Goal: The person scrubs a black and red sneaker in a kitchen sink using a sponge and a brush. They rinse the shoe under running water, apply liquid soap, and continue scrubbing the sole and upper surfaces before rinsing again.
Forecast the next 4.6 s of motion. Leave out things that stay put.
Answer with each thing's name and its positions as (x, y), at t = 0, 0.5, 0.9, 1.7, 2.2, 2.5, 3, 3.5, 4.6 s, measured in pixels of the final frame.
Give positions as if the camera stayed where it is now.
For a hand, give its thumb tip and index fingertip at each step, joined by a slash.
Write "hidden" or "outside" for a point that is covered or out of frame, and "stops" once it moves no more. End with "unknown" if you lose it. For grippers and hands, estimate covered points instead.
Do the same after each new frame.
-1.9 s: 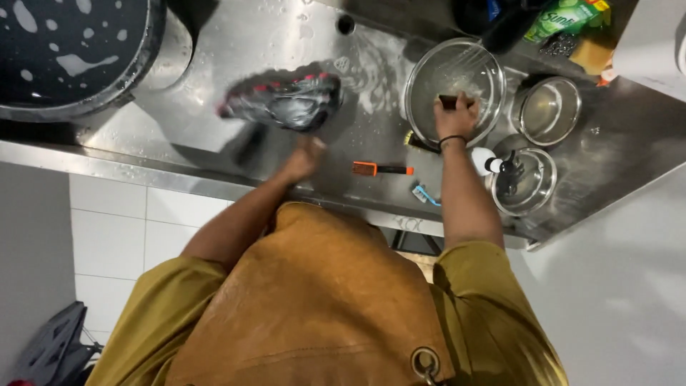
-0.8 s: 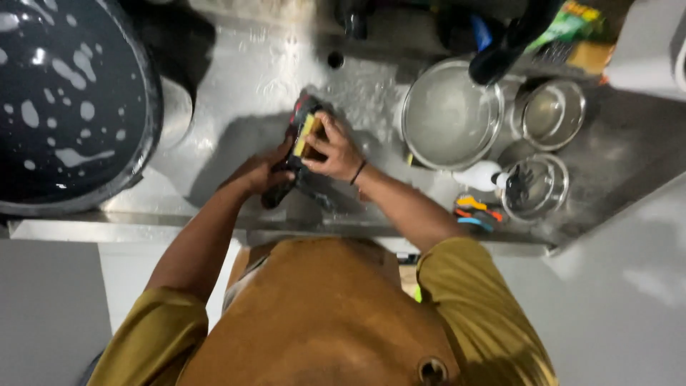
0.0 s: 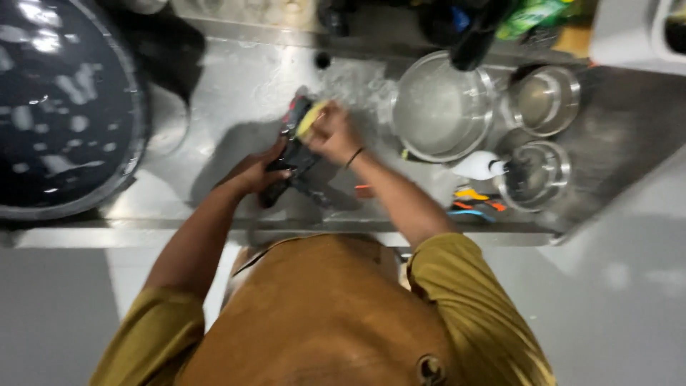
black and red sneaker: (292, 148) (311, 134) (308, 159) (311, 127) (330, 140) (318, 143) (274, 152) (273, 152) (285, 155)
wooden scrub brush with yellow bristles: (313, 119) (429, 101) (325, 124) (330, 129) (362, 130) (342, 134) (301, 143) (417, 108) (317, 115)
left hand: (286, 175)/(283, 139) (320, 164)/(299, 117) (323, 127)/(315, 99) (315, 142)/(309, 110) (324, 156)/(323, 110) (310, 166)/(307, 123) (280, 173)/(258, 132) (266, 189)/(254, 140) (263, 169)/(261, 156)
right hand: (306, 131)/(311, 113) (412, 105)/(426, 96) (320, 134)/(331, 114) (334, 131)/(344, 118) (360, 141)/(370, 123) (339, 145)/(351, 132) (309, 143)/(317, 126) (405, 109)/(421, 104) (316, 120)/(323, 122)

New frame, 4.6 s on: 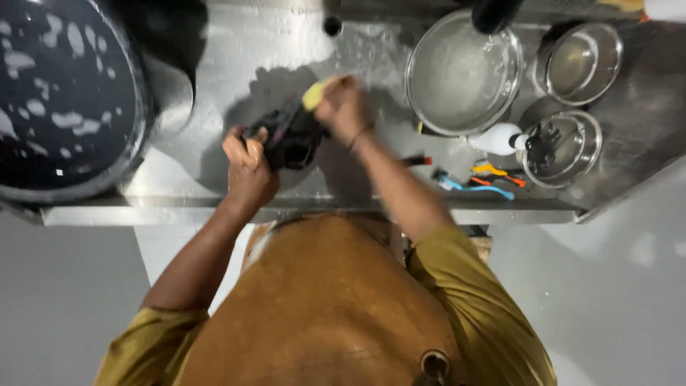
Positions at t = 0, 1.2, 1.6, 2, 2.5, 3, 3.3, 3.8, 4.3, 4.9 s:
black and red sneaker: (288, 137) (292, 134) (294, 125) (299, 124) (308, 128) (307, 125) (305, 127) (317, 135) (350, 97) (377, 86)
wooden scrub brush with yellow bristles: (319, 93) (334, 96) (304, 138) (346, 76) (368, 73) (345, 79) (335, 85) (381, 160) (383, 149) (383, 149)
orange and black handled brush: (409, 162) (409, 162) (409, 162) (409, 162) (409, 162) (409, 162) (409, 162) (393, 172) (389, 164) (389, 164)
left hand: (267, 153)/(264, 140) (275, 174)/(261, 130) (280, 174)/(270, 132) (284, 175)/(274, 129) (292, 177)/(288, 132) (296, 166)/(281, 126) (287, 169)/(277, 127) (306, 175)/(285, 140) (350, 88)/(348, 78) (372, 101)/(388, 55)
right hand: (319, 98)/(327, 100) (322, 106)/(331, 97) (311, 109)/(318, 120) (323, 112)/(337, 91) (344, 103)/(361, 83) (321, 121)/(333, 80) (319, 107)/(334, 85) (382, 158)/(388, 142) (446, 58)/(428, 66) (478, 58)/(473, 51)

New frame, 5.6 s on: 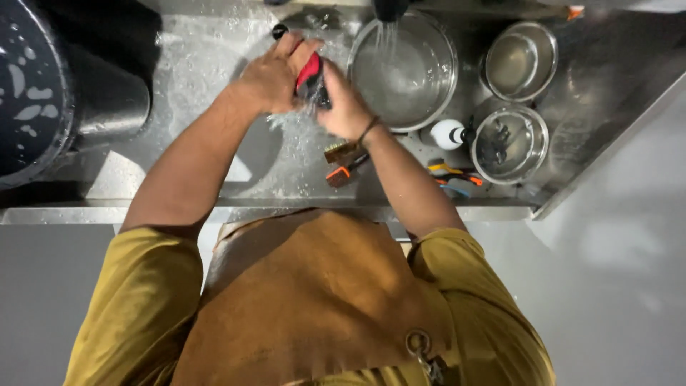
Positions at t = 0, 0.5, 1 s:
black and red sneaker: (310, 81) (235, 74) (246, 121)
left hand: (298, 109)/(320, 44) (266, 114)/(301, 50) (226, 168)/(198, 153)
right hand: (321, 99)/(320, 60) (291, 86)/(289, 80) (279, 89)/(285, 81)

